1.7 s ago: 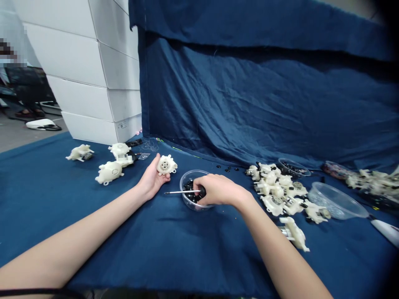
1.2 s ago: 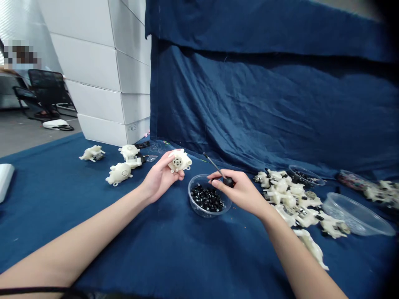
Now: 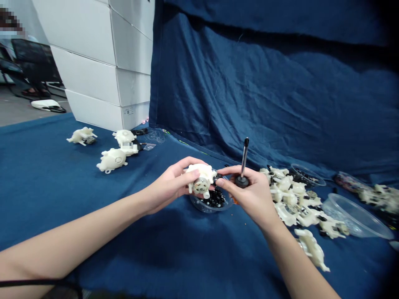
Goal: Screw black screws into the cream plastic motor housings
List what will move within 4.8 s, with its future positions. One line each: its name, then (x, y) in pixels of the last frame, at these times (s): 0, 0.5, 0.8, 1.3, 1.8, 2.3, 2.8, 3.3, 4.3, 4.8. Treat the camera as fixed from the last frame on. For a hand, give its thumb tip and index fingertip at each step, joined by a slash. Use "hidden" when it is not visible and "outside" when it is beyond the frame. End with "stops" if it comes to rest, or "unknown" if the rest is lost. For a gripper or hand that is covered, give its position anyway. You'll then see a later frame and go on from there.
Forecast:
orange and black screwdriver: (242, 180) (240, 187) (233, 192) (235, 197) (228, 197) (230, 182) (227, 186) (228, 187) (229, 189) (227, 190)
cream plastic motor housing: (201, 179) (200, 188) (196, 195) (191, 203) (191, 205) (178, 172) (181, 175) (181, 176) (181, 172) (181, 170)
small black screw piece: (218, 177) (215, 177) (210, 181) (206, 188) (205, 188) (182, 156) (185, 160) stops
left hand: (204, 169)/(207, 168) (208, 191)/(198, 179) (207, 175)/(203, 177) (207, 186)/(213, 188) (210, 184)/(202, 190) (184, 153)/(181, 159) (187, 156)/(184, 162) (188, 157)/(184, 163) (198, 168)/(194, 157) (197, 166)/(196, 160)
right hand: (215, 179)/(217, 174) (218, 179)/(214, 175) (212, 183)/(208, 178) (209, 189)/(203, 184) (207, 189)/(200, 181) (226, 184)/(227, 177) (229, 192)/(220, 178) (230, 191)/(220, 178) (231, 193)/(222, 181) (229, 196)/(218, 183)

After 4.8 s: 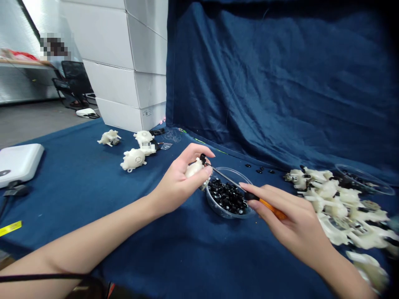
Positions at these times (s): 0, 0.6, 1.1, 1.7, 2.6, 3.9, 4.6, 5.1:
orange and black screwdriver: (251, 195) (250, 194) (254, 196) (259, 193) (254, 200) (254, 193) (252, 188) (253, 198)
small black screw piece: (203, 158) (203, 158) (204, 159) (205, 157) (206, 166) (200, 161) stops
left hand: (215, 167)/(214, 160) (216, 166)/(212, 159) (214, 172)/(211, 161) (217, 171)/(217, 157) (219, 183)/(220, 164) (215, 173)/(213, 158) (217, 172)/(212, 158) (218, 175)/(215, 159)
right hand: (253, 202)/(240, 186) (253, 200)/(242, 186) (258, 201)/(247, 188) (262, 196)/(257, 181) (254, 205)/(246, 188) (259, 200)/(252, 184) (256, 199)/(256, 187) (254, 210)/(257, 201)

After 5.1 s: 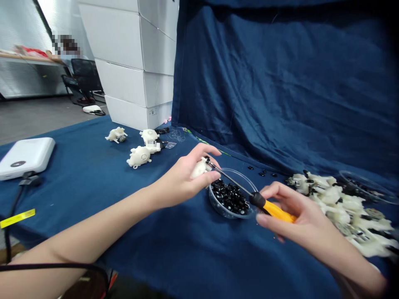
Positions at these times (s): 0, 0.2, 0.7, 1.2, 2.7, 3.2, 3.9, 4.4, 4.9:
orange and black screwdriver: (256, 199) (255, 191) (258, 191) (256, 190) (250, 201) (256, 205) (253, 201) (254, 207) (256, 202)
right hand: (257, 210)/(260, 202) (260, 201)/(255, 188) (260, 200)/(257, 189) (259, 200)/(260, 190) (249, 202)/(245, 213) (256, 203)/(247, 220) (252, 207)/(246, 205) (255, 206)/(261, 232) (262, 212)/(257, 206)

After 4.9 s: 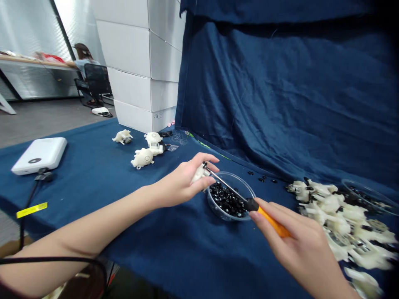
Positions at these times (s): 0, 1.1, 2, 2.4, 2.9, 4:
orange and black screwdriver: (251, 205) (249, 217) (252, 205) (254, 205) (252, 214) (255, 216)
cream plastic motor housing: (199, 174) (197, 180) (201, 179) (201, 180) (201, 181) (206, 189)
small black screw piece: (204, 165) (204, 172) (204, 168) (204, 167) (207, 170) (208, 177)
left hand: (216, 182)/(218, 165) (217, 191)/(225, 165) (220, 195)/(219, 150) (222, 196)/(218, 160) (222, 196)/(213, 180) (223, 204)/(218, 181)
right hand: (256, 214)/(252, 209) (254, 208)/(241, 235) (254, 212)/(248, 202) (261, 210)/(258, 192) (250, 221)/(236, 216) (250, 221)/(238, 211)

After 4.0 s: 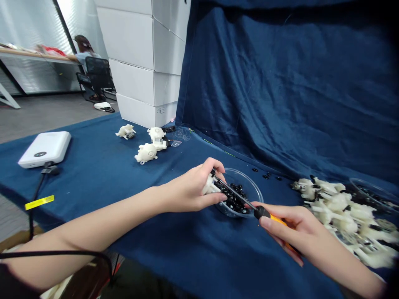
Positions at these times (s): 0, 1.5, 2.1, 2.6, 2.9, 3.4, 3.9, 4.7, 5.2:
orange and black screwdriver: (260, 213) (272, 206) (268, 208) (256, 218) (252, 224) (252, 231) (255, 222) outside outside
cream plastic motor housing: (211, 184) (226, 206) (215, 214) (212, 223) (211, 229) (207, 236) (211, 225) (308, 232) outside
small black screw piece: (213, 173) (248, 200) (241, 208) (239, 217) (235, 225) (233, 231) (235, 218) hidden hidden
left hand: (228, 200)/(223, 177) (239, 181)/(239, 189) (233, 183)/(238, 191) (237, 196)/(230, 191) (237, 200)/(233, 193) (234, 208)/(232, 202) (236, 194)/(230, 189) (220, 157)/(212, 155) (214, 157)/(206, 153)
right hand: (255, 217)/(241, 207) (248, 204)/(242, 193) (242, 211)/(239, 209) (234, 227)/(234, 213) (228, 233)/(233, 223) (231, 238)/(235, 233) (230, 225)/(234, 205) (367, 255)/(362, 248) outside

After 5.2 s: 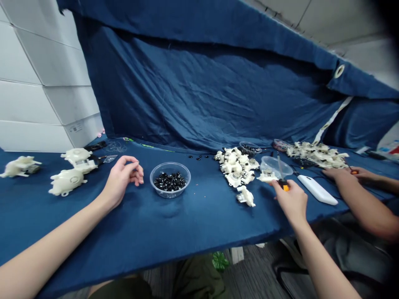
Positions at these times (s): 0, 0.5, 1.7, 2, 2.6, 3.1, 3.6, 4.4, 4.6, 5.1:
orange and black screwdriver: (282, 182) (277, 197) (209, 209) (209, 206) (212, 206) (214, 203) (224, 184) (191, 173) (182, 170) (170, 171)
cream plastic motor housing: (268, 177) (263, 183) stops
cream plastic motor housing: (67, 181) (67, 181) (57, 181) (58, 178) (69, 166) (79, 168) (88, 169) (104, 172) (118, 177) (136, 181)
left hand: (142, 164)/(137, 163) (142, 165)/(136, 164) (79, 165)/(71, 169) (78, 169)/(72, 163) (62, 154)/(42, 150) unknown
right hand: (272, 180)/(277, 186) (268, 194)/(273, 192) (207, 211)/(208, 206) (207, 209)/(210, 205) (207, 210)/(212, 206) (208, 207)/(213, 203) (210, 184)/(217, 192) (177, 177)/(182, 175) (169, 176)/(174, 175) (168, 182)/(167, 180)

